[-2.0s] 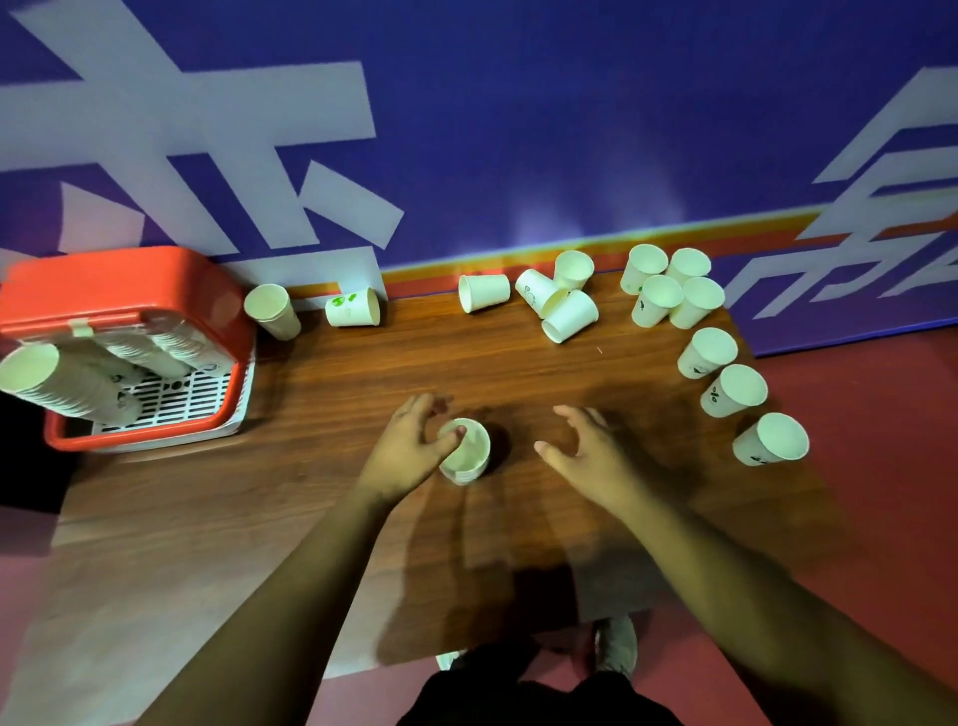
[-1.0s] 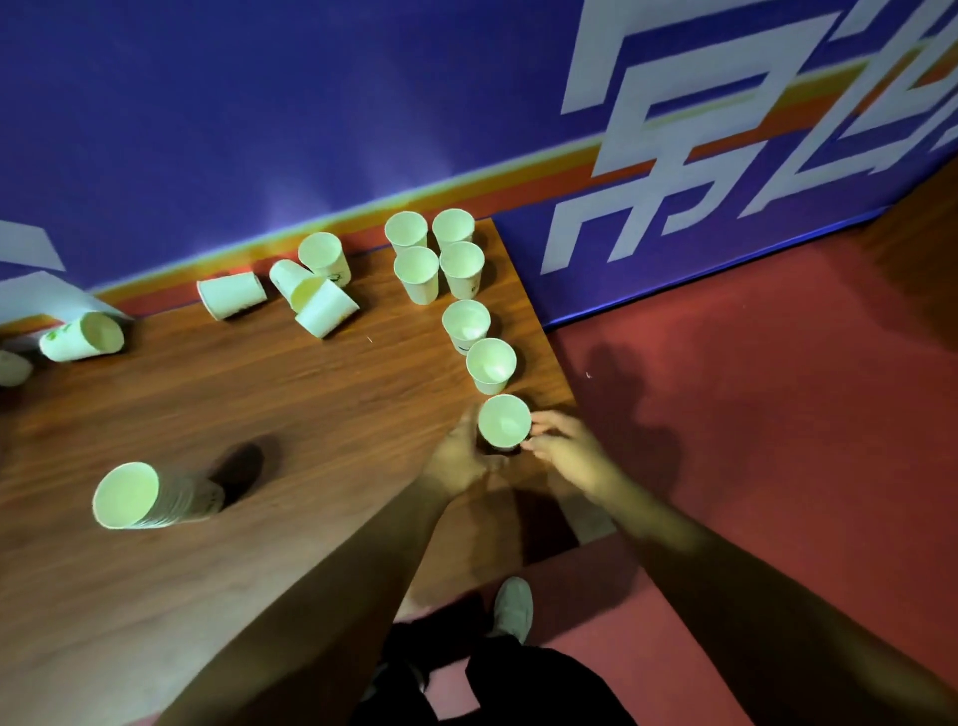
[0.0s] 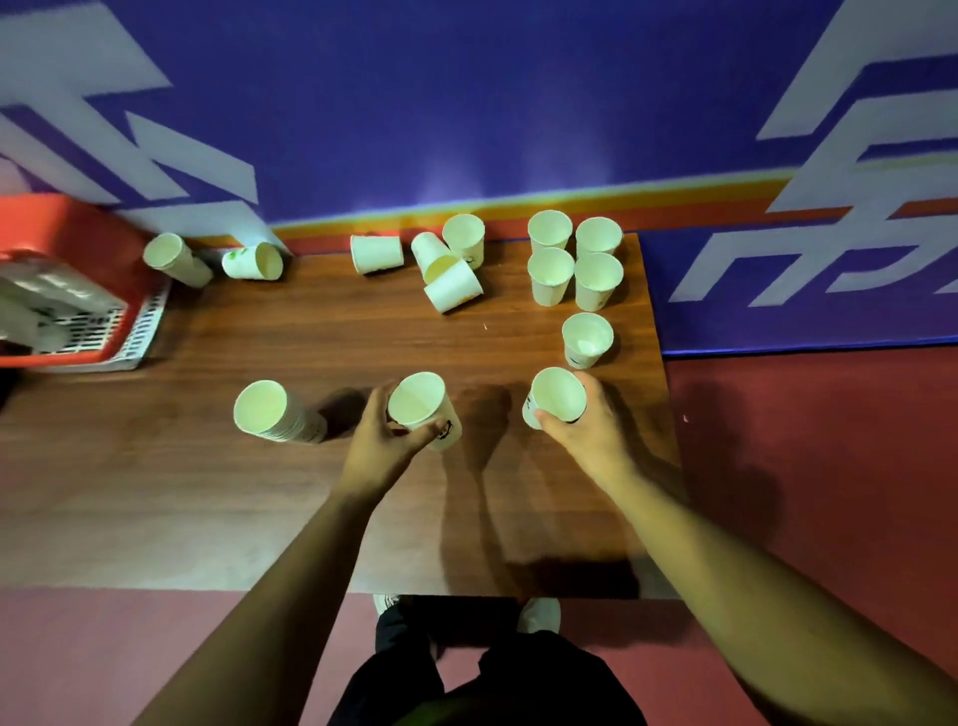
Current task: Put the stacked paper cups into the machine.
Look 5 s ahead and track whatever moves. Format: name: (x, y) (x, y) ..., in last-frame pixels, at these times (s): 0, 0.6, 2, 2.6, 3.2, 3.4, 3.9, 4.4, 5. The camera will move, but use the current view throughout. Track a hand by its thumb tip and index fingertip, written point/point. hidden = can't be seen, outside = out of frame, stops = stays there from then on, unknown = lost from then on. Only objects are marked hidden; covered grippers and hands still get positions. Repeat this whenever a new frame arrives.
white paper cup with black print: (424, 407) (193, 384) hidden hidden hidden hidden hidden hidden hidden
white paper cup with black print: (554, 398) (345, 339) hidden hidden hidden hidden hidden hidden hidden
white paper cup: (587, 340) (587, 340) (587, 340) (583, 339) (511, 335) (492, 332) (433, 333) (235, 359) hidden
white paper cup with black lettering: (597, 280) (597, 280) (597, 280) (597, 280) (594, 280) (600, 286) (529, 320) (377, 323) (356, 363)
left hand: (440, 425)/(410, 387) (247, 400)/(213, 344) (261, 362)/(263, 342) (536, 355)/(529, 328) (527, 328)/(505, 304) (508, 326)/(486, 296) (440, 331)/(415, 296) (228, 376)/(186, 317) (273, 440)/(269, 376)
right hand: (532, 415)/(566, 376) (312, 350)/(347, 307) (362, 374)/(389, 338) (588, 314)/(605, 317) (586, 297)/(593, 275) (593, 304)/(597, 297) (524, 322)/(533, 322) (357, 319)/(375, 318) (315, 363)/(331, 367)

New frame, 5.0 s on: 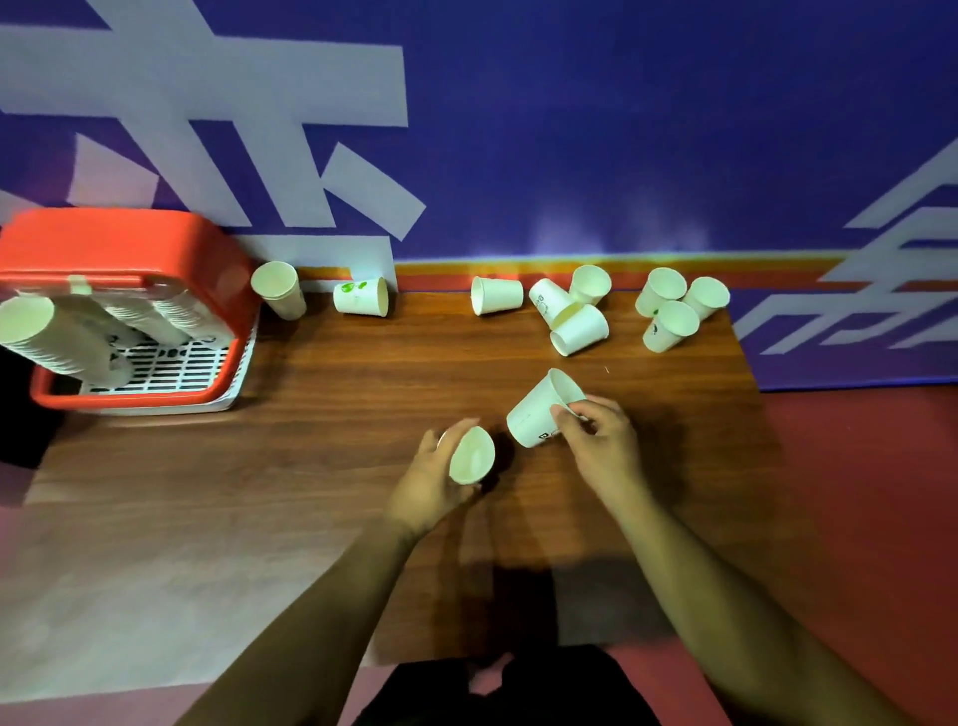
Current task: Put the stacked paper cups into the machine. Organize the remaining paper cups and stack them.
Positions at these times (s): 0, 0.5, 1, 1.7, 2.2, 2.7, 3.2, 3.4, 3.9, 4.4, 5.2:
tall stack of paper cups: (469, 455) (449, 443) (170, 446) (56, 333) (89, 337) (34, 337) (34, 337) (34, 337) (78, 331) (111, 332) (119, 342)
white paper cup with black lettering: (543, 407) (525, 413) (369, 407) (213, 372) (232, 379) (126, 305) (119, 312) (123, 334) hidden hidden hidden
left hand: (474, 487)/(475, 420) (466, 481)/(437, 425) (217, 462)/(149, 425) (122, 365)/(69, 329) (150, 365)/(108, 338) (67, 356)/(68, 341) (18, 336)/(58, 321) (35, 343)/(62, 323) (78, 354)/(91, 338) (99, 364)/(103, 341) (285, 357)/(283, 342)
right hand: (557, 409)/(560, 412) (535, 414)/(536, 421) (352, 412)/(371, 361) (153, 376)/(205, 331) (180, 380)/(224, 335) (66, 320)/(87, 300) (61, 325)/(90, 303) (71, 350)/(101, 301) (86, 345)/(116, 308) (100, 361)/(128, 320) (364, 323)/(382, 307)

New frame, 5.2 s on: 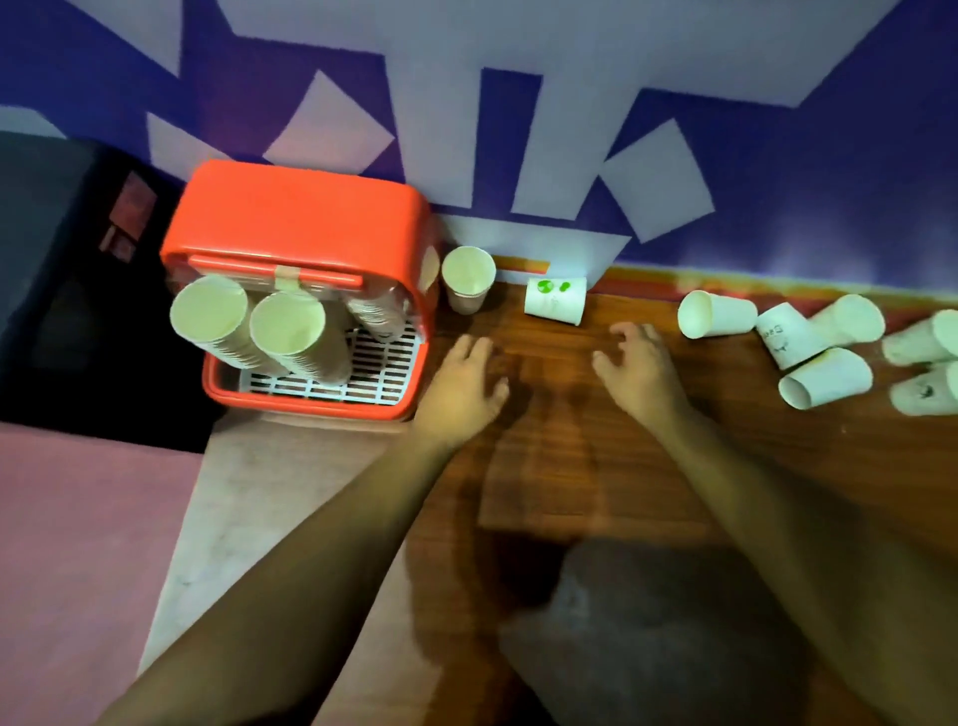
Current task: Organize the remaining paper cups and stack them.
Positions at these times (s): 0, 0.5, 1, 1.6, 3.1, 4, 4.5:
white paper cup with yellow mark: (825, 379) (825, 379) (825, 379) (825, 379) (820, 378) (860, 445) (778, 481)
white paper cup: (717, 314) (717, 314) (717, 314) (717, 314) (717, 314) (703, 340) (720, 350)
paper cup with green leaves: (555, 299) (562, 316) (468, 394) (474, 434) hidden hidden hidden
white printed paper cup: (467, 278) (467, 278) (475, 275) (539, 361) hidden hidden hidden
left hand: (500, 384)/(493, 361) (549, 346)/(547, 290) (492, 420)/(463, 383) (485, 470)/(463, 421) (789, 514)/(774, 457) (709, 344)/(708, 320) (764, 364)/(723, 347)
right hand: (594, 351)/(611, 328) (568, 328)/(565, 322) (491, 290)/(487, 269) (555, 379)/(561, 379) (863, 393)/(891, 377) (941, 470)/(946, 462) (811, 519)/(835, 452)

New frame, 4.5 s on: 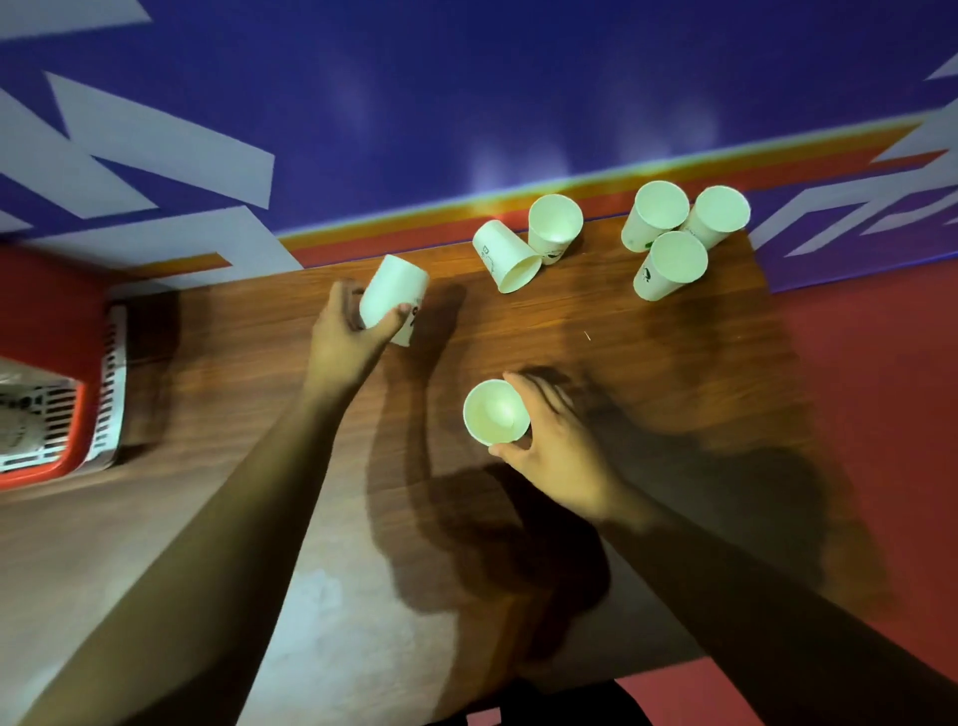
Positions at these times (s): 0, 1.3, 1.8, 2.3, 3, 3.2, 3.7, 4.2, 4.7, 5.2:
white paper cup with black logo: (669, 265) (671, 263) (620, 312) (554, 363) (498, 432) hidden hidden hidden hidden hidden
white paper cup with green print: (654, 214) (654, 214) (654, 214) (654, 214) (654, 214) (654, 214) (654, 214) (654, 214) (633, 223) (603, 280)
white paper cup with black lettering: (506, 256) (506, 256) (504, 271) (444, 276) (462, 382) (491, 405) (491, 422) hidden hidden hidden
left hand: (405, 304)/(373, 297) (496, 306)/(498, 258) (487, 276)/(520, 235) (471, 281)/(428, 241) (478, 414)/(446, 346) (506, 440)/(485, 360) (497, 447)/(471, 383) (548, 266)/(499, 229) (573, 242)/(535, 211) (567, 250)/(526, 219)
right hand: (491, 449)/(507, 373) (662, 293)/(676, 258) (633, 320)/(639, 319) (550, 379)/(560, 345) (516, 388)/(519, 337) (516, 409)/(516, 357) (524, 425)/(521, 392) (658, 256)/(670, 235) (647, 247)/(651, 234) (625, 265)/(630, 265)

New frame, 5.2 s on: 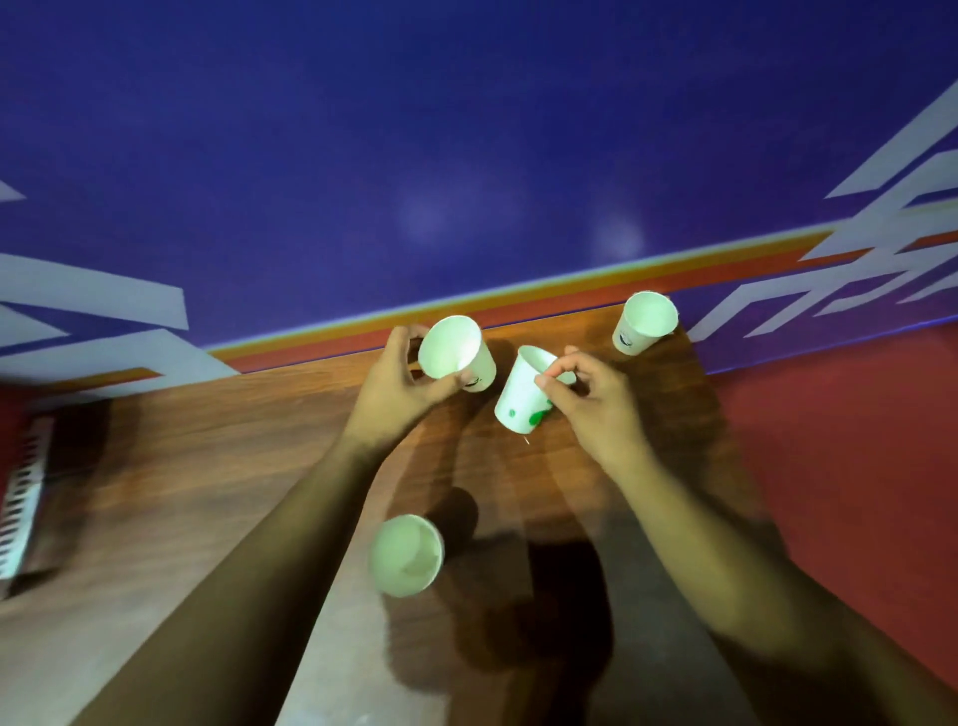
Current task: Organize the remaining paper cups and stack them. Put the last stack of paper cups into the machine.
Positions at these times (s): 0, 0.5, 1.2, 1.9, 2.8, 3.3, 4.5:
white paper cup with green print: (530, 389) (416, 517) (403, 575) hidden hidden hidden hidden
white paper cup with blue logo: (644, 322) (644, 322) (644, 322) (644, 322) (640, 322) (612, 324) hidden
white paper cup with dark logo: (458, 353) (294, 464) (300, 567) (413, 572) hidden hidden hidden
short stack of paper cups: (407, 555) (407, 555) (407, 555) (417, 569) (509, 467) (516, 459) (118, 676)
left hand: (474, 373)/(438, 338) (308, 480)/(265, 443) (324, 594)/(283, 538) (425, 645)/(401, 526) (518, 447)/(505, 420) (530, 436)/(509, 413) outside/(95, 615)
right hand: (540, 382)/(543, 383) (414, 545)/(439, 453) (393, 613)/(424, 520) (445, 571)/(422, 532) (644, 350)/(671, 315) (625, 339)/(628, 341) (173, 646)/(206, 589)

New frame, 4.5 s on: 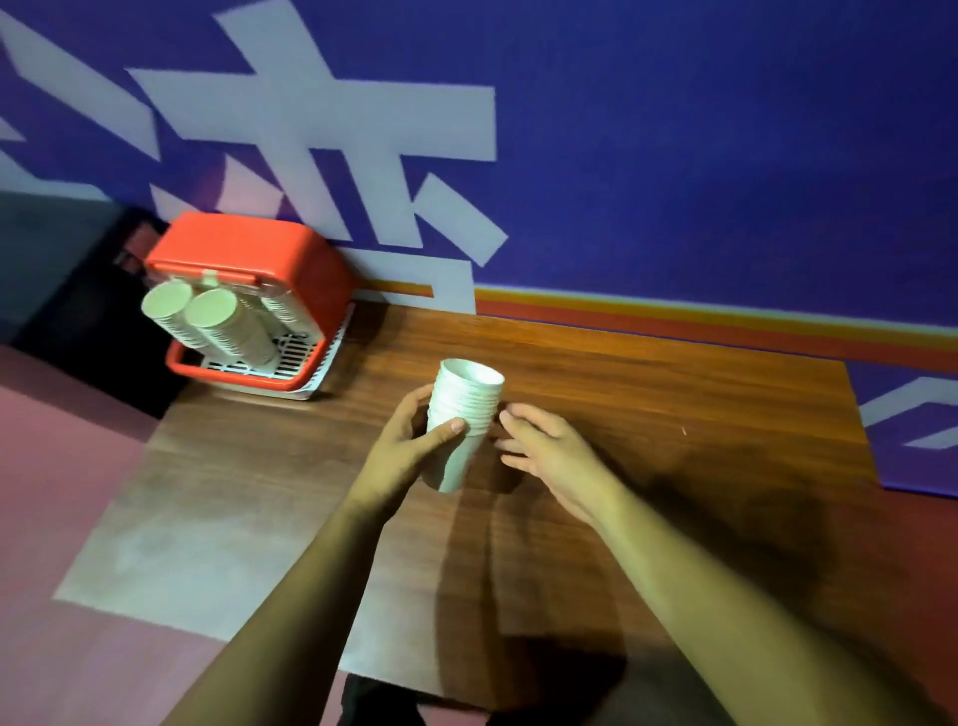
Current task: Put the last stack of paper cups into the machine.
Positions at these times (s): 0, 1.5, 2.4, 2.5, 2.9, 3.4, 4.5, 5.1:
tall stack of paper cups: (232, 328) (199, 316) (175, 301) stops
short stack of paper cups: (461, 424) (249, 337) (261, 324) (258, 325) (259, 324) (202, 307) stops
clear machine lid with orange handle: (210, 275) (210, 275) (210, 275) (210, 275) (210, 275) (210, 275) (210, 317) (208, 326)
left hand: (463, 427)/(451, 391) (224, 351)/(214, 333) (215, 355)/(203, 352) (196, 356)/(173, 351) (196, 339)/(170, 312) (193, 335)/(175, 311) (179, 329)/(175, 312) (140, 310)/(133, 294)
right hand: (501, 416)/(502, 404) (248, 368)/(287, 334) (262, 353)/(300, 332) (260, 355)/(298, 331) (261, 354)/(299, 332) (249, 311)/(282, 291) (217, 337)/(221, 315) (213, 322)/(260, 310)

